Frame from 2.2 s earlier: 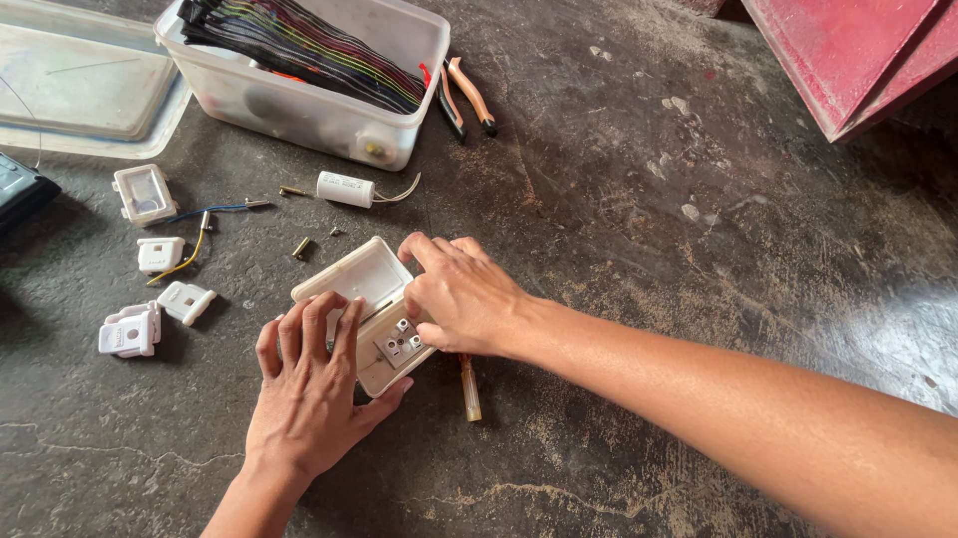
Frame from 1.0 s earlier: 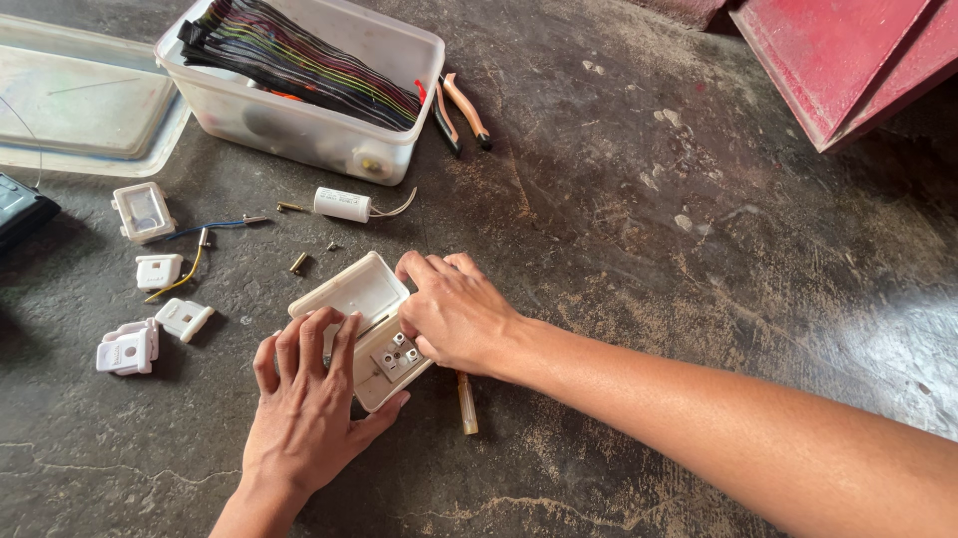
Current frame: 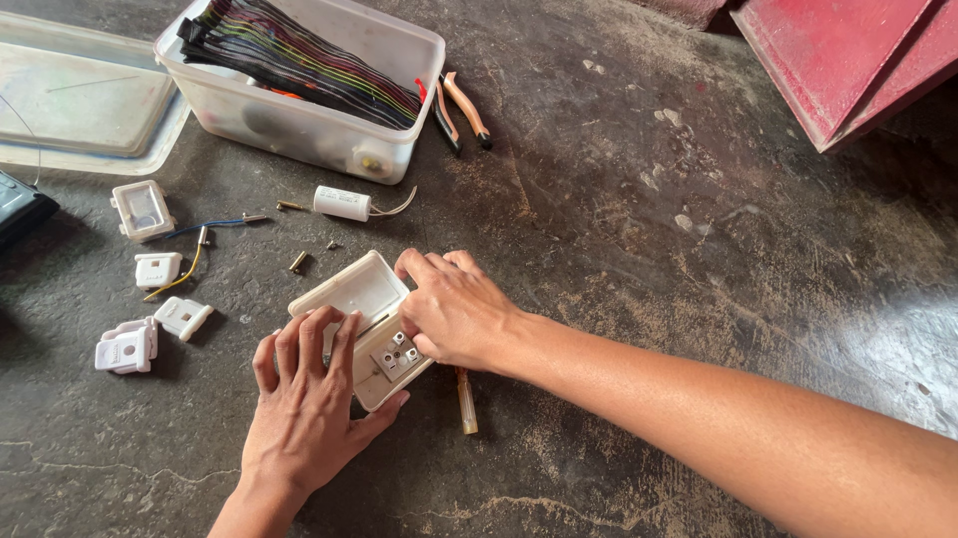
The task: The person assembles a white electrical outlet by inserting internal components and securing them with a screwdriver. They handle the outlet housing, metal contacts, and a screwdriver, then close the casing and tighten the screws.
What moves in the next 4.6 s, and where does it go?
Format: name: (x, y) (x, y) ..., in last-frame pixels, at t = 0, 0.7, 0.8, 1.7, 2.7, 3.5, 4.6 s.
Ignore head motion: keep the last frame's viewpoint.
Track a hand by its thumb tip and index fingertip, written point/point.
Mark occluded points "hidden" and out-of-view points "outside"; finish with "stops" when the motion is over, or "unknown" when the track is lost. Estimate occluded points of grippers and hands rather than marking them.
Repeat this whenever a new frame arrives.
white hinged plastic outlet box with socket: (367, 329) (364, 330) (364, 330) (364, 332) (368, 328) (368, 332) (467, 316)
left hand: (405, 401)/(351, 309) (402, 402)/(350, 312) (401, 402)/(349, 313) (401, 404)/(349, 314) (404, 401)/(352, 312) (402, 406)/(354, 315) (381, 293)/(413, 255)
right hand: (424, 337)/(422, 335) (422, 338)/(419, 332) (424, 339)/(421, 332) (419, 335)/(427, 322) (422, 344)/(426, 334) (427, 340)/(423, 337) (494, 292)/(431, 290)

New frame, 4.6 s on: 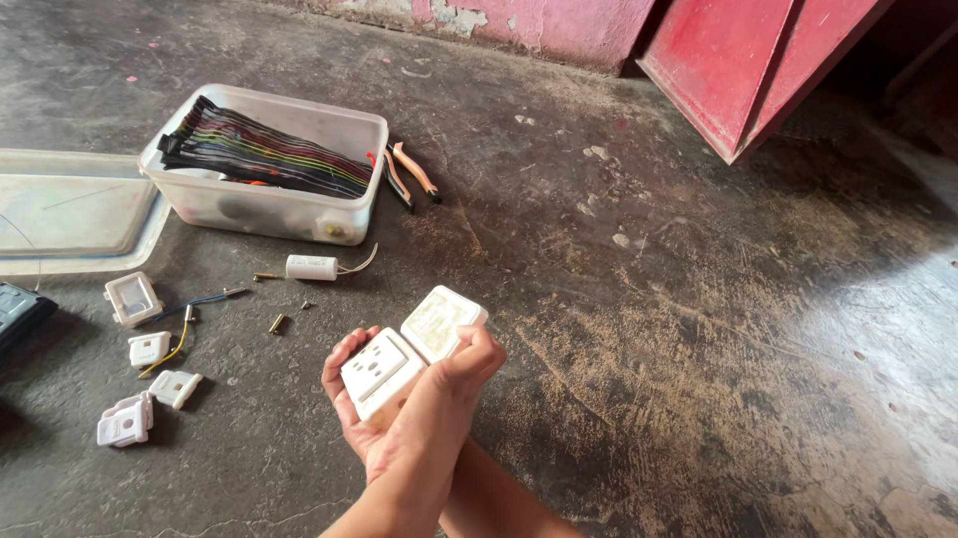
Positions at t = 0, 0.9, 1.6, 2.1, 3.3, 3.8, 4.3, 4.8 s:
white hinged plastic outlet box with socket: (410, 351) (411, 347) (410, 331) (342, 321) (404, 281) (343, 328) (342, 341) (325, 340)
left hand: (326, 342)/(352, 304) (409, 375)/(449, 345) (421, 391)/(430, 263) (331, 354)/(348, 285) (399, 353)/(385, 259) (358, 382)/(300, 319) (364, 400)/(305, 328) (354, 413)/(282, 335)
right hand: (435, 326)/(377, 333) (413, 315)/(355, 330) (379, 312)/(331, 328) (371, 346)/(346, 354) (445, 313)/(426, 313) (484, 346)/(470, 346) (479, 344)/(471, 338) (484, 339)/(482, 325)

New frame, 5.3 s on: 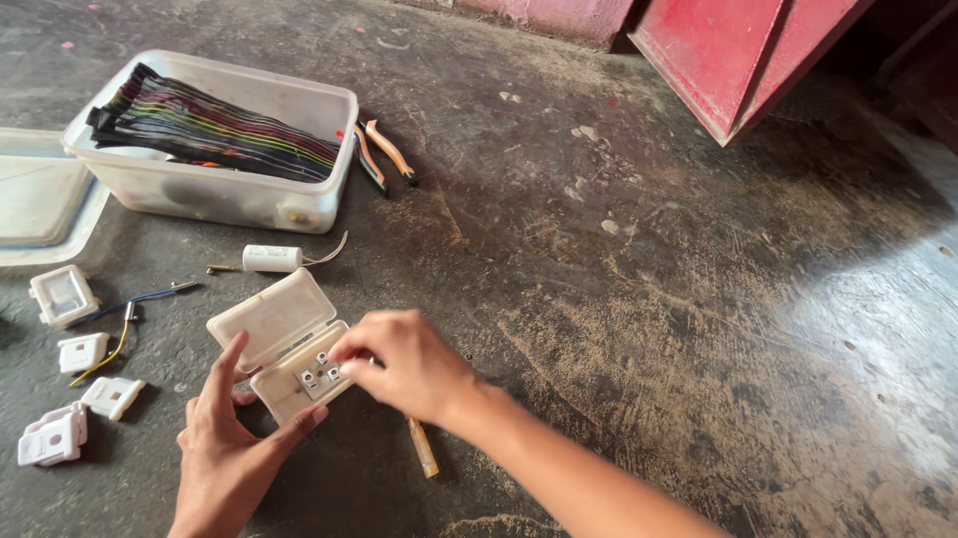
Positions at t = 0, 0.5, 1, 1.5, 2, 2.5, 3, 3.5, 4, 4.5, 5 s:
white hinged plastic outlet box with socket: (289, 347) (272, 354) (289, 345) (288, 352) (297, 362) (293, 343) (306, 341) (305, 345) (312, 341) (299, 359) (316, 340)
red and amber tester screwdriver: (419, 439) (411, 442) (387, 331) (361, 319) (367, 306) stops
left hand: (324, 419)/(241, 337) (307, 414)/(234, 354) (320, 412)/(245, 357) (313, 420)/(246, 358) (312, 438)/(257, 367) (313, 438)/(261, 365) (305, 454)/(265, 370) (328, 451)/(272, 383) (344, 446)/(291, 368) (338, 450)/(273, 369) (336, 455)/(281, 402)
right hand: (346, 364)/(339, 352) (391, 399)/(406, 376) (383, 297)/(384, 288) (355, 302)/(345, 289) (392, 417)/(386, 401) (309, 415)/(312, 403) (285, 413)/(288, 410) (307, 414)/(306, 403) (336, 414)/(344, 406) (324, 419)/(328, 405) (315, 425)/(319, 417)

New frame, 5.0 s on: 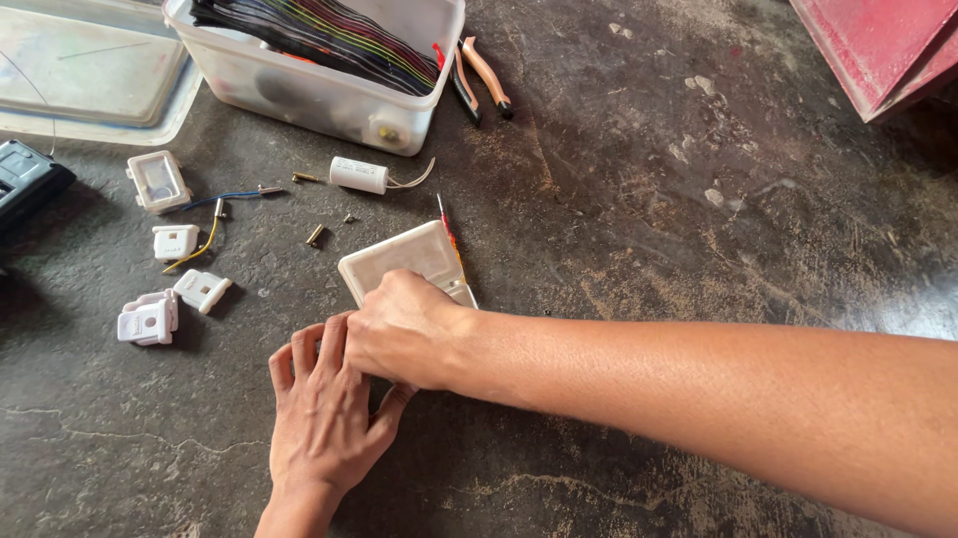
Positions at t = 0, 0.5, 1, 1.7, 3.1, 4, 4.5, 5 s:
white hinged plastic outlet box with socket: (404, 272) (398, 287) (395, 276) (396, 301) (406, 266) (412, 272) stops
left hand: (412, 388)/(364, 327) (422, 381)/(364, 302) (420, 381)/(359, 318) (404, 377)/(355, 304) (376, 324)/(371, 311) (372, 323)/(368, 303) (371, 321)/(376, 295) (374, 312)/(383, 289)
right hand: (393, 355)/(397, 348) (398, 345)/(401, 339) (396, 346)/(397, 335) (422, 360)/(400, 331) (431, 342)/(421, 337) (420, 349)/(407, 335) (415, 351)/(411, 338) (419, 344)/(402, 333)

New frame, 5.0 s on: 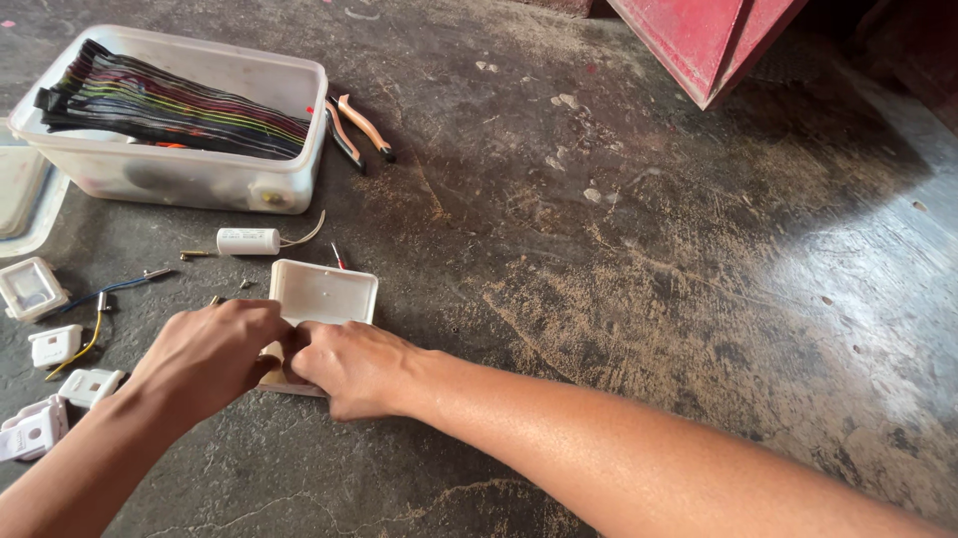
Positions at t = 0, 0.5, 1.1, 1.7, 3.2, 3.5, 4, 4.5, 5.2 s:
white hinged plastic outlet box with socket: (317, 317) (318, 319) (323, 319) (325, 311) (318, 310) (322, 312) (320, 310) (306, 313) (220, 410)
left hand: (284, 369)/(290, 345) (291, 376)/(307, 342) (282, 375)/(283, 360) (292, 366)/(287, 356) (293, 359)/(286, 350) (302, 354)/(281, 339) (311, 362)/(292, 357) (281, 386)/(238, 322) (184, 366)/(239, 367)
right hand: (335, 390)/(317, 384) (332, 394)/(310, 385) (332, 391)/(309, 385) (336, 384)/(322, 374) (314, 382)/(317, 359) (320, 374)/(321, 366) (328, 379)/(319, 371) (305, 381)/(312, 369) (204, 375)/(225, 368)

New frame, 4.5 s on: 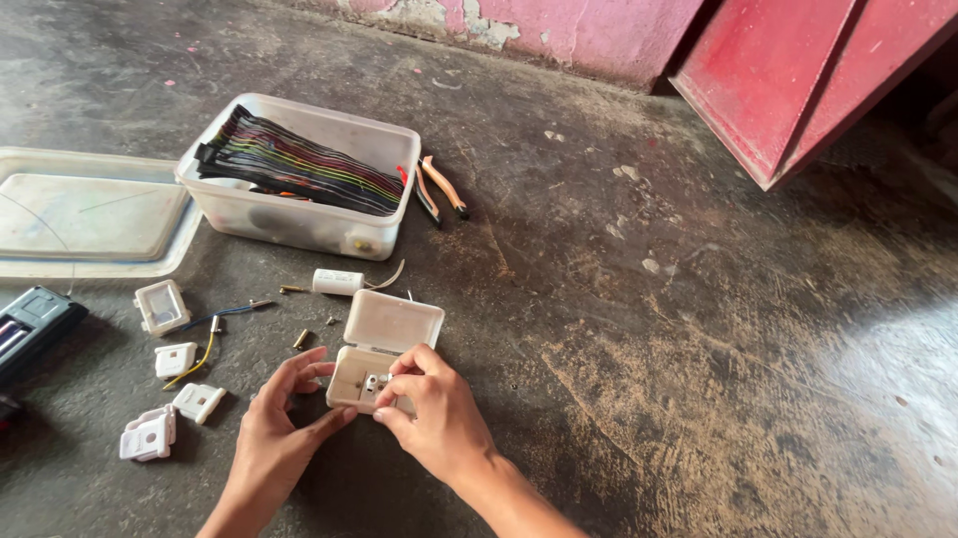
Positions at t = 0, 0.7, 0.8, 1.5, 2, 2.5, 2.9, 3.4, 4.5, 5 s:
white hinged plastic outlet box with socket: (383, 351) (304, 432) (305, 434) (315, 430) (317, 427) (340, 415) (346, 432) (345, 416) (338, 417) (336, 423)
red and amber tester screwdriver: (410, 296) (410, 296) (410, 296) (410, 296) (410, 296) (397, 301) (410, 334) (406, 340) (361, 397) (365, 405)
left hand: (354, 416)/(322, 353) (275, 388)/(314, 393) (281, 390)/(315, 393) (287, 388)/(326, 399) (285, 387)/(323, 393) (269, 379)/(316, 371) (325, 388)/(342, 385) (374, 448)/(346, 368) (375, 444)/(336, 379) (376, 444)/(335, 383)
right hand: (380, 414)/(386, 404) (305, 400)/(319, 395) (306, 395)/(319, 390) (314, 392)/(320, 401) (313, 388)/(321, 393) (403, 318)/(403, 318) (424, 342)/(435, 349) (426, 346)/(430, 348) (388, 385)/(403, 382) (347, 365)/(350, 366)

